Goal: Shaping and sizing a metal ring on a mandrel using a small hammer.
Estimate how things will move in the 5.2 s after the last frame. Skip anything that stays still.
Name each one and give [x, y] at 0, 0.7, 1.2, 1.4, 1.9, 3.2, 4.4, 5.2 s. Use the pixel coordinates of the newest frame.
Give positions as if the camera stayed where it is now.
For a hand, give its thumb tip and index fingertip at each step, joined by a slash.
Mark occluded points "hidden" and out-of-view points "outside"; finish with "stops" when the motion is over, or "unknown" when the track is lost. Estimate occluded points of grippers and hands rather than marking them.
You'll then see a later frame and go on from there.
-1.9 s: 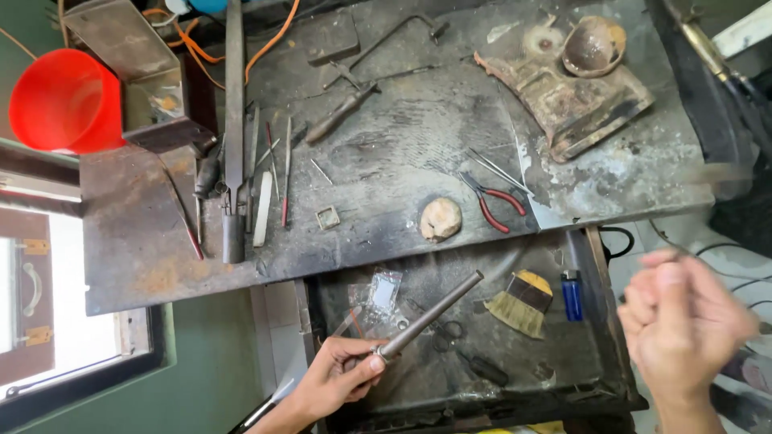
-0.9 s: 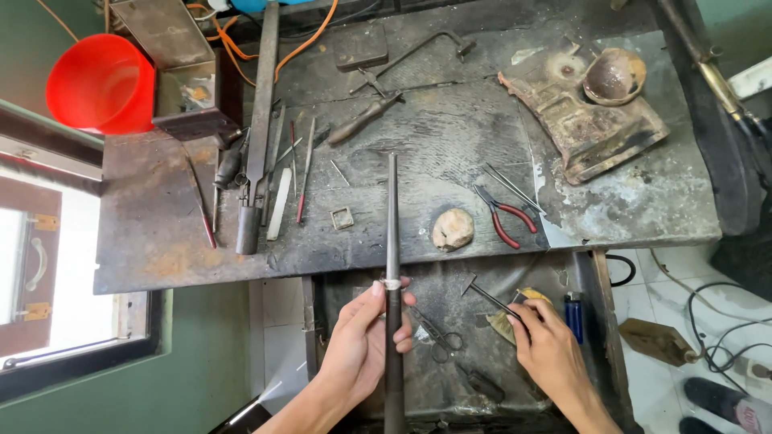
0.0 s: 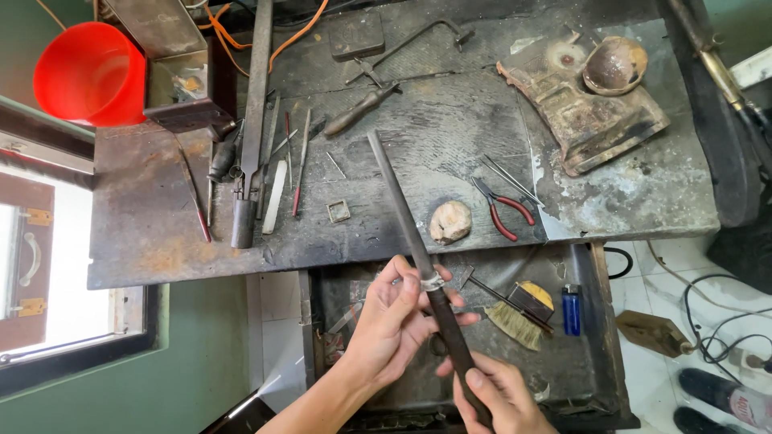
tapered steel ring mandrel: [432, 285] [421, 274] [427, 274] [436, 274] [422, 282] [439, 270] [442, 271] [435, 272]
silver ring: [432, 282] [422, 278] [428, 277] [432, 258] [426, 253] [437, 277] [438, 284] [432, 281]
small metal hammer: [507, 301] [507, 301] [507, 301] [507, 301] [495, 294] [506, 292] [493, 313] [481, 307]
left hand: [415, 278]/[415, 289] [421, 280]/[431, 260] [426, 280]/[438, 258] [432, 268]/[449, 257] [411, 253]/[442, 259] [422, 281]/[443, 250] [424, 275]/[430, 293] [422, 271]/[456, 282]
right hand: [467, 369]/[438, 376] [452, 346]/[424, 342] [456, 351]/[435, 353] [457, 357]/[430, 349] [501, 312]/[506, 297] [521, 309]/[517, 299] [508, 323]/[508, 315] [496, 321]/[494, 314]

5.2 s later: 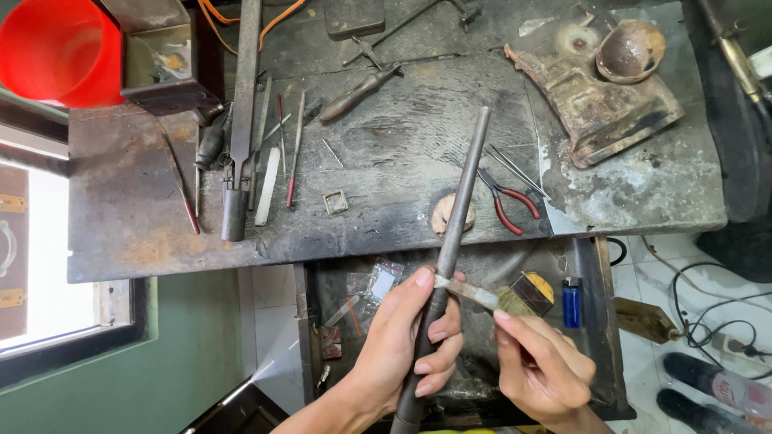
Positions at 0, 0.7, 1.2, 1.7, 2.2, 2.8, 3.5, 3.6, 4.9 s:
tapered steel ring mandrel: [444, 271] [441, 283] [440, 286] [441, 283] [442, 284] [442, 284] [446, 281] [447, 281] [434, 285]
small metal hammer: [492, 309] [505, 313] [491, 304] [510, 312] [491, 301] [489, 304] [510, 314] [492, 306] [487, 309]
left hand: [430, 270]/[465, 282] [420, 264]/[447, 284] [434, 268]/[419, 337] [429, 266]/[457, 286] [433, 269]/[431, 309] [437, 271]/[428, 291] [439, 274]/[429, 287] [439, 273]/[431, 288] [424, 268]/[431, 327]
right hand: [505, 322]/[504, 314] [514, 328]/[516, 318] [505, 316]/[501, 309] [521, 323]/[526, 315] [510, 320]/[504, 310] [511, 329]/[502, 313] [532, 327]/[524, 317] [515, 326]/[508, 310] [506, 325]/[497, 313]

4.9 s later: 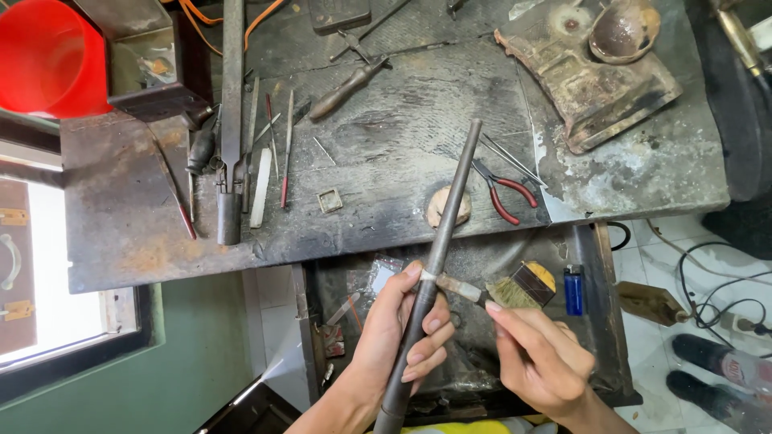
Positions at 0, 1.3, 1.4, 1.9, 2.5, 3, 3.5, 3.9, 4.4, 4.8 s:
tapered steel ring mandrel: [429, 280] [421, 337] [418, 340] [410, 342] [373, 288] [435, 304] [737, 97] [708, 74] [629, 89] [629, 89]
silver ring: [429, 276] [389, 351] [386, 352] [383, 353] [368, 284] [286, 194] [373, 217] [392, 230] [407, 234] [434, 260]
small metal hammer: [482, 301] [571, 276] [606, 269] [612, 264] [492, 283] [498, 292] stops
left hand: [419, 262]/[428, 322] [393, 354]/[393, 364] [391, 357]/[399, 354] [386, 358]/[395, 353] [362, 286]/[391, 290] [277, 203]/[311, 189] [373, 225]/[386, 207] [397, 245]/[398, 215] [413, 249]/[412, 223] [440, 273]/[440, 249]
right hand: [504, 317]/[494, 305] [576, 309]/[562, 290] [613, 308]/[593, 290] [616, 309]/[608, 303] [491, 297]/[493, 275] [502, 365]/[506, 346] [735, 199]/[762, 206] [704, 146]/[732, 163] [657, 181]/[650, 171] [447, 299]/[465, 261]

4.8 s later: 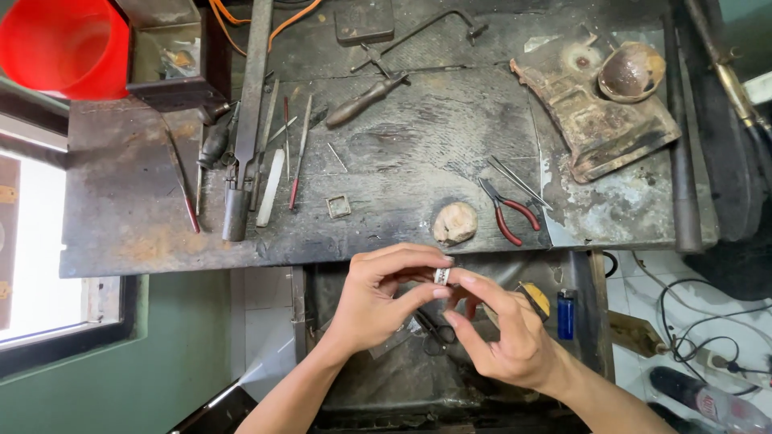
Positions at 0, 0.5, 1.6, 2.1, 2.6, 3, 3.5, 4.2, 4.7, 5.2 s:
silver ring: [442, 276] [440, 273] [448, 286] [452, 286] stops
left hand: [448, 290]/[449, 266] [448, 289]/[446, 263] [451, 293]/[447, 255] [458, 301]/[449, 265] [465, 300]/[454, 269] [469, 303]/[458, 274] [466, 291]/[461, 276] [466, 288]/[451, 252] [466, 283]/[450, 277] [465, 278]/[452, 278]
right hand: [450, 316]/[473, 279] [481, 332]/[531, 281] [475, 316]/[515, 264] [478, 310]/[515, 266] [478, 306]/[511, 268] [477, 302]/[502, 274] [472, 295]/[501, 275] [475, 288]/[498, 271] [479, 283]/[498, 270] [477, 282]/[493, 271]

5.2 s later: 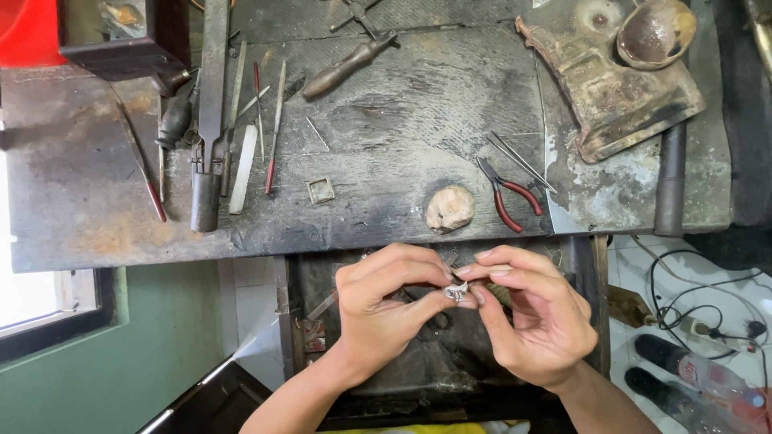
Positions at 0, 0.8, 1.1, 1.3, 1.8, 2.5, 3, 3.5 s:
silver ring: [456, 291] [458, 279] [459, 279] [460, 279] [460, 281] [439, 271] [427, 236] [472, 180]
left hand: [464, 283]/[449, 283] [464, 296]/[454, 270] [463, 297]/[455, 266] [464, 298]/[458, 265] [464, 299]/[460, 270] [444, 284]/[437, 265] [439, 246]/[418, 227] [482, 191]/[473, 170]
right hand: [476, 284]/[496, 275] [471, 288]/[494, 277] [472, 289]/[491, 278] [470, 291]/[491, 277] [470, 287]/[491, 275] [481, 270]/[499, 262] [499, 258]/[495, 250] [501, 151]/[499, 148]

